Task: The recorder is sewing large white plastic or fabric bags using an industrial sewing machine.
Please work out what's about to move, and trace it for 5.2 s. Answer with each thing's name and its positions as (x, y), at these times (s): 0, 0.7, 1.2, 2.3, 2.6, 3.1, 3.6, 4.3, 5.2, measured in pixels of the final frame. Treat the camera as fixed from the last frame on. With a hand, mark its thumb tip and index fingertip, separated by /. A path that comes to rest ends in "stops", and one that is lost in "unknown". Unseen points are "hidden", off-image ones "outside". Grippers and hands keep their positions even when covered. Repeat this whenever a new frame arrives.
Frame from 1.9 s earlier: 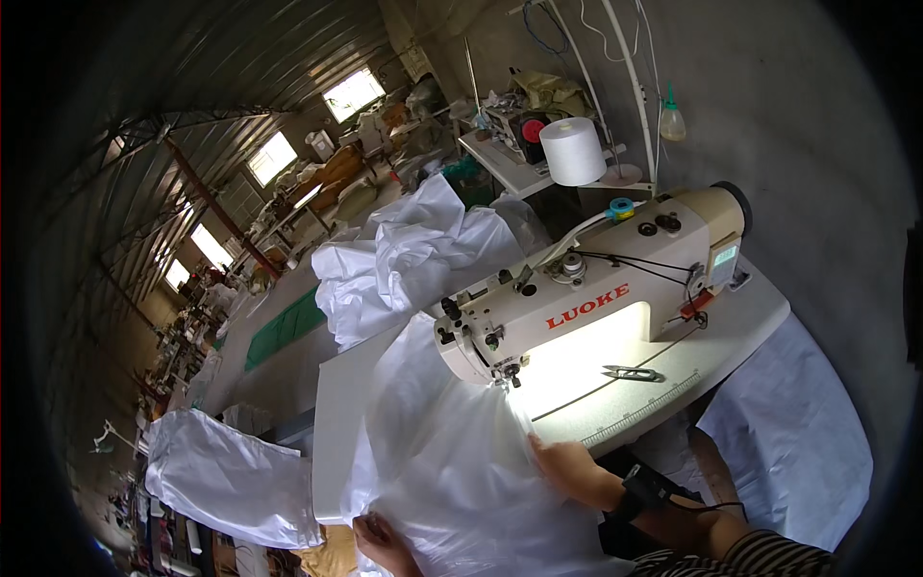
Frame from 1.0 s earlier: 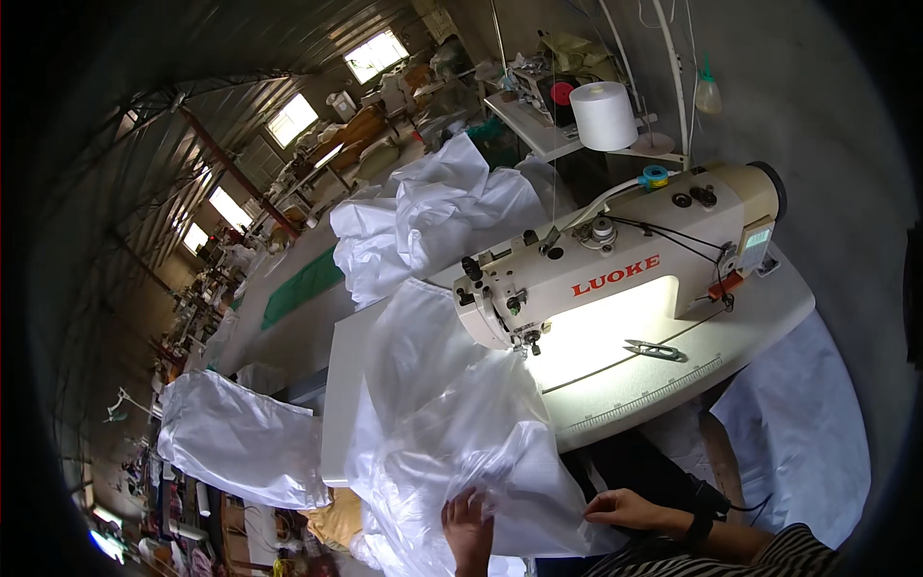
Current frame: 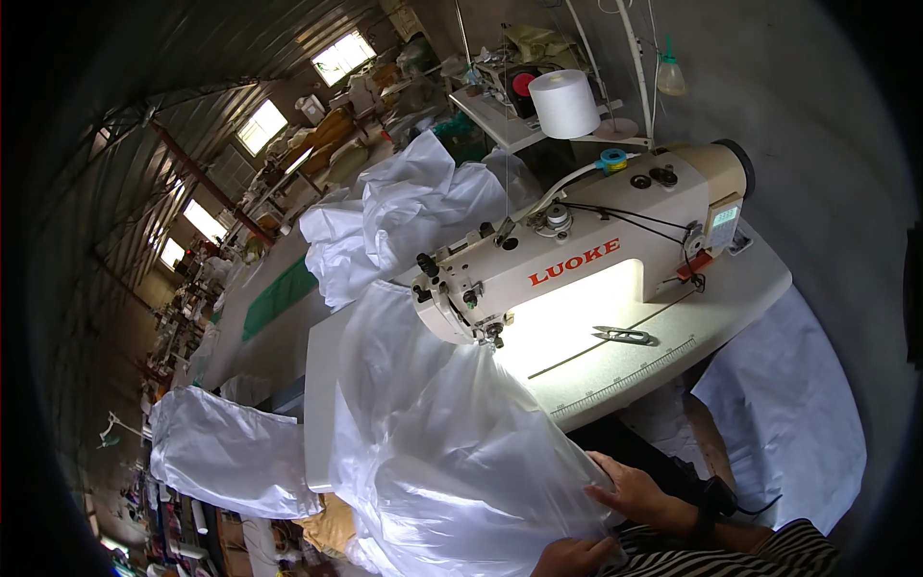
white bag with clear plastic layer: (447, 447) (438, 436) (430, 423) (443, 448) (452, 451) (458, 448) (463, 454) (450, 451) (428, 421)
left hand: (606, 556)/(611, 545) (491, 518)/(482, 514) (383, 509)/(369, 505) (423, 529)/(423, 535) (414, 543)/(415, 542) (396, 542)/(407, 542) (399, 551)/(404, 554) (413, 565)/(414, 548) (366, 439)/(333, 434)
right hand: (586, 486)/(588, 460) (592, 487)/(574, 458) (542, 442)/(528, 411) (546, 543)/(530, 526) (577, 541)/(574, 535) (608, 493)/(602, 477) (617, 484)/(609, 469) (603, 497)/(586, 465) (553, 471)/(541, 442)

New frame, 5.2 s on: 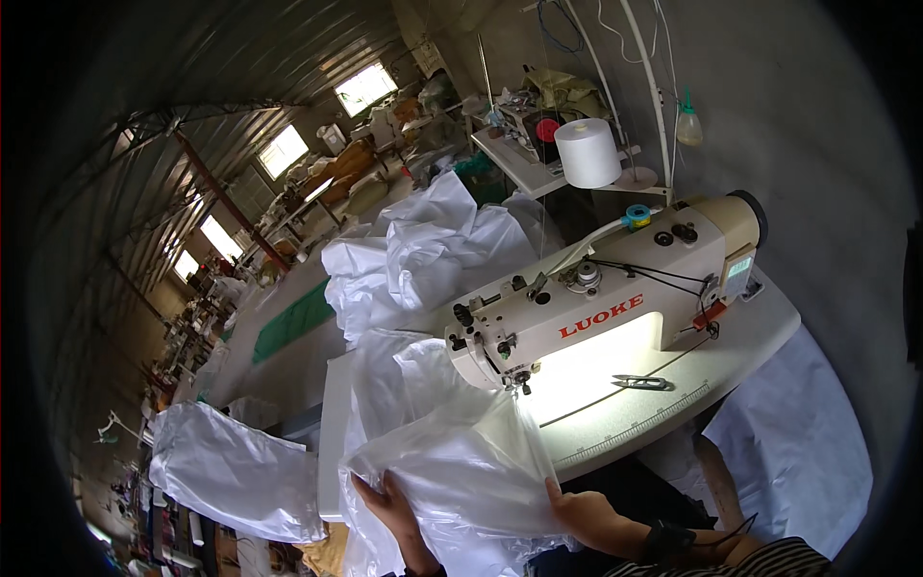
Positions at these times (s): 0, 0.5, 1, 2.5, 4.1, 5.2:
white bag with clear plastic layer: (447, 462) (431, 449) (429, 446) (427, 449) (417, 453) (416, 452)
left hand: (383, 476)/(350, 469) (370, 427)/(341, 419) (401, 497)/(395, 488) (447, 457)/(441, 437) (488, 498)/(478, 486) (529, 436)/(522, 431)
right hand: (567, 510)/(556, 483) (544, 450)/(534, 424) (544, 451)/(545, 416) (554, 467)/(547, 444) (536, 438)/(542, 435) (540, 452)/(547, 424)

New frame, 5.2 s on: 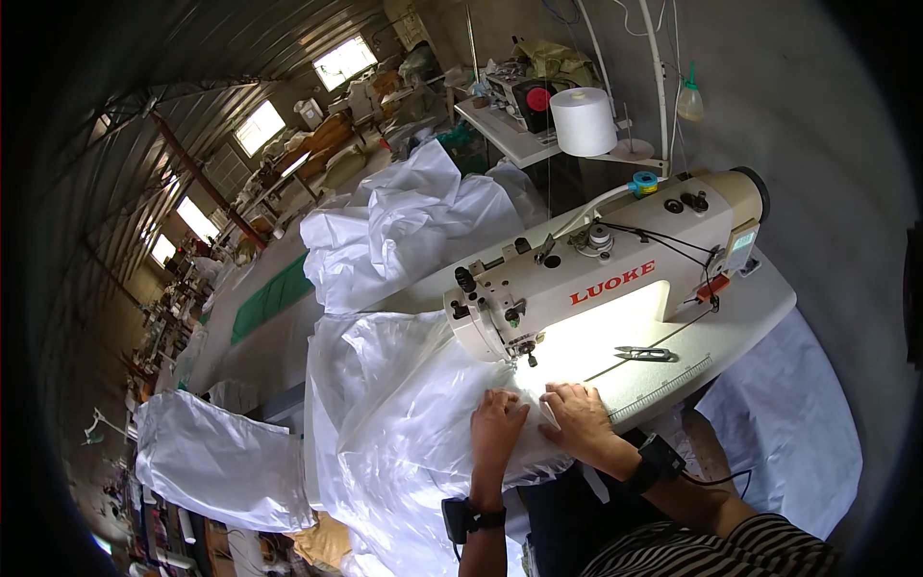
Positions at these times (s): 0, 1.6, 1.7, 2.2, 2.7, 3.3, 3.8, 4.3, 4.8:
white bag with clear plastic layer: (407, 433) (389, 427) (385, 427) (381, 422) (373, 433) (373, 452) (365, 464) (375, 488) (330, 543)
metal thread snips: (646, 353) (646, 353) (646, 353) (634, 350) (596, 375) (516, 381) (581, 383) stops
left hand: (525, 412)/(518, 406) (497, 376)/(495, 360) (496, 377)/(492, 360) (481, 358)/(473, 334) (443, 373)/(426, 359) (455, 415)/(434, 401) (461, 437)/(451, 421) (460, 459)/(450, 444) outside/(347, 563)
right hand: (538, 429)/(545, 399) (531, 405)/(529, 394) (541, 407)/(535, 395) (633, 351)/(641, 350) (593, 389)/(607, 378) (528, 395)/(526, 385) (493, 432)/(480, 427) (515, 466)/(494, 462) (309, 388)/(308, 374)

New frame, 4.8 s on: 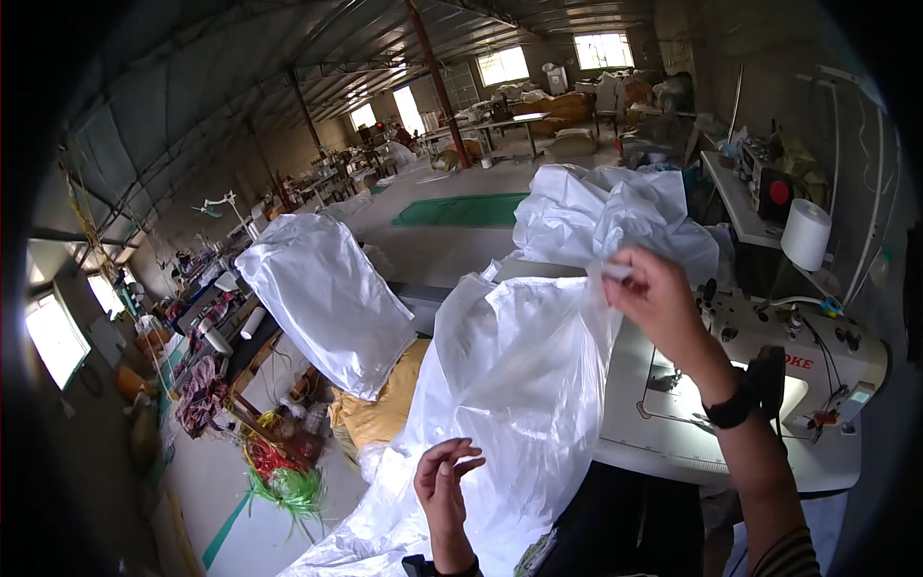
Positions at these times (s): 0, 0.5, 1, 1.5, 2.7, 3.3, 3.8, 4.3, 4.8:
white bag with clear plastic layer: (498, 411) (474, 403) (494, 402) (499, 383) (558, 408) (576, 406) (566, 376) (602, 373) (629, 380)
left hand: (444, 464)/(454, 443) (457, 505)/(446, 495) (547, 487)/(538, 474) (541, 491)/(541, 484) (589, 567)/(603, 556) (530, 454)/(528, 427) (629, 372)/(630, 351) (639, 347)/(637, 327) (605, 426)/(609, 422)
right hand: (606, 282)/(606, 273) (568, 94)/(564, 97) (570, 76)/(566, 78) (591, 82)/(588, 87) (645, 513)/(666, 494) (633, 518)/(624, 516) (623, 515)/(619, 509) (628, 540)/(628, 532) (759, 545)/(780, 531)

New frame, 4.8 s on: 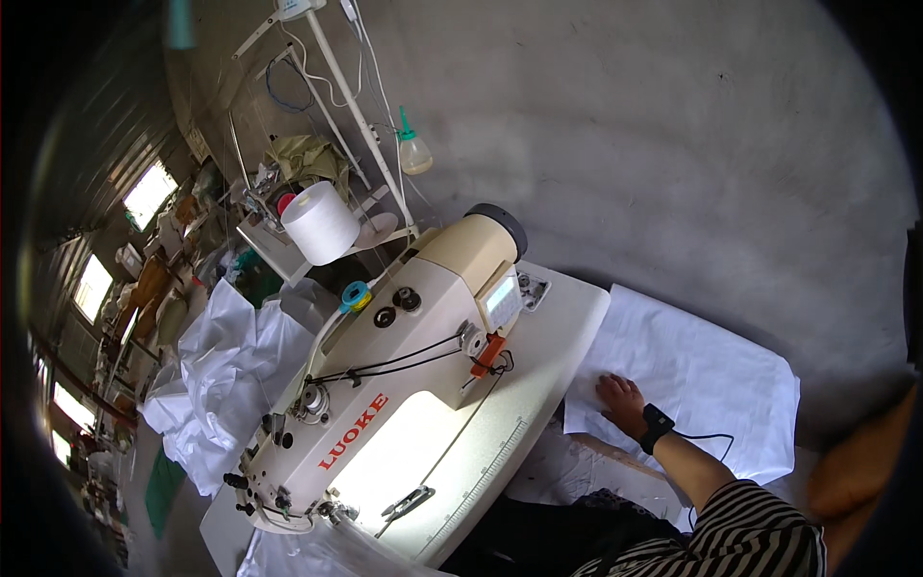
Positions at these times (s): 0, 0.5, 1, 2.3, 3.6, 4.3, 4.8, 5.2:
white fabric sheet: (692, 382) (690, 387) (691, 389) (719, 362) (723, 392) (659, 396) outside outside
left hand: outside (558, 472)/(533, 448) (582, 467)/(583, 460) (634, 458)/(629, 443) (544, 567)/(550, 562) (607, 482)/(587, 451) outside outside
right hand: (605, 411)/(602, 385) (637, 369)/(638, 368) (643, 371)/(644, 374) (650, 437)/(632, 446) (738, 381)/(747, 366) (732, 372)/(728, 363) (696, 334)/(687, 304) unknown

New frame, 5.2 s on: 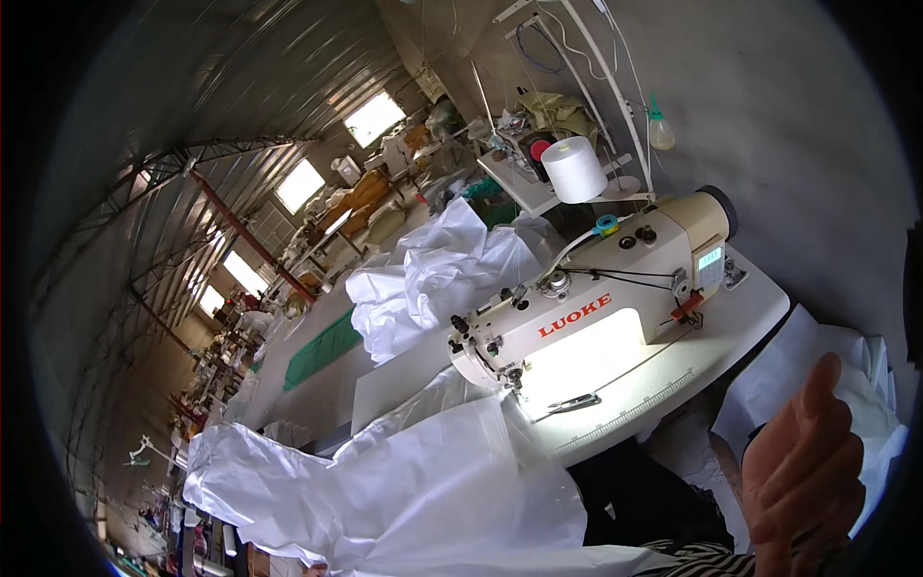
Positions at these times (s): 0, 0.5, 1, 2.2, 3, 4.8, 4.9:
white bag with clear plastic layer: (418, 408) (418, 408) (418, 408) (418, 408) (462, 399) (498, 434) (498, 434)
white fabric sheet: (418, 498) (448, 484) (449, 471) (426, 463) (420, 461) (465, 497) (464, 498)
left hand: (364, 518)/(335, 500) (330, 541)/(305, 526) (445, 428)/(437, 404) (462, 381)/(456, 375) (475, 358)/(472, 360) (507, 412)/(504, 412) (507, 412)/(505, 412)
right hand: outside/(786, 518) outside (557, 484)/(555, 466) (527, 539)/(527, 538) (564, 531)/(570, 526) (565, 482)/(581, 493) (562, 481)/(578, 493)

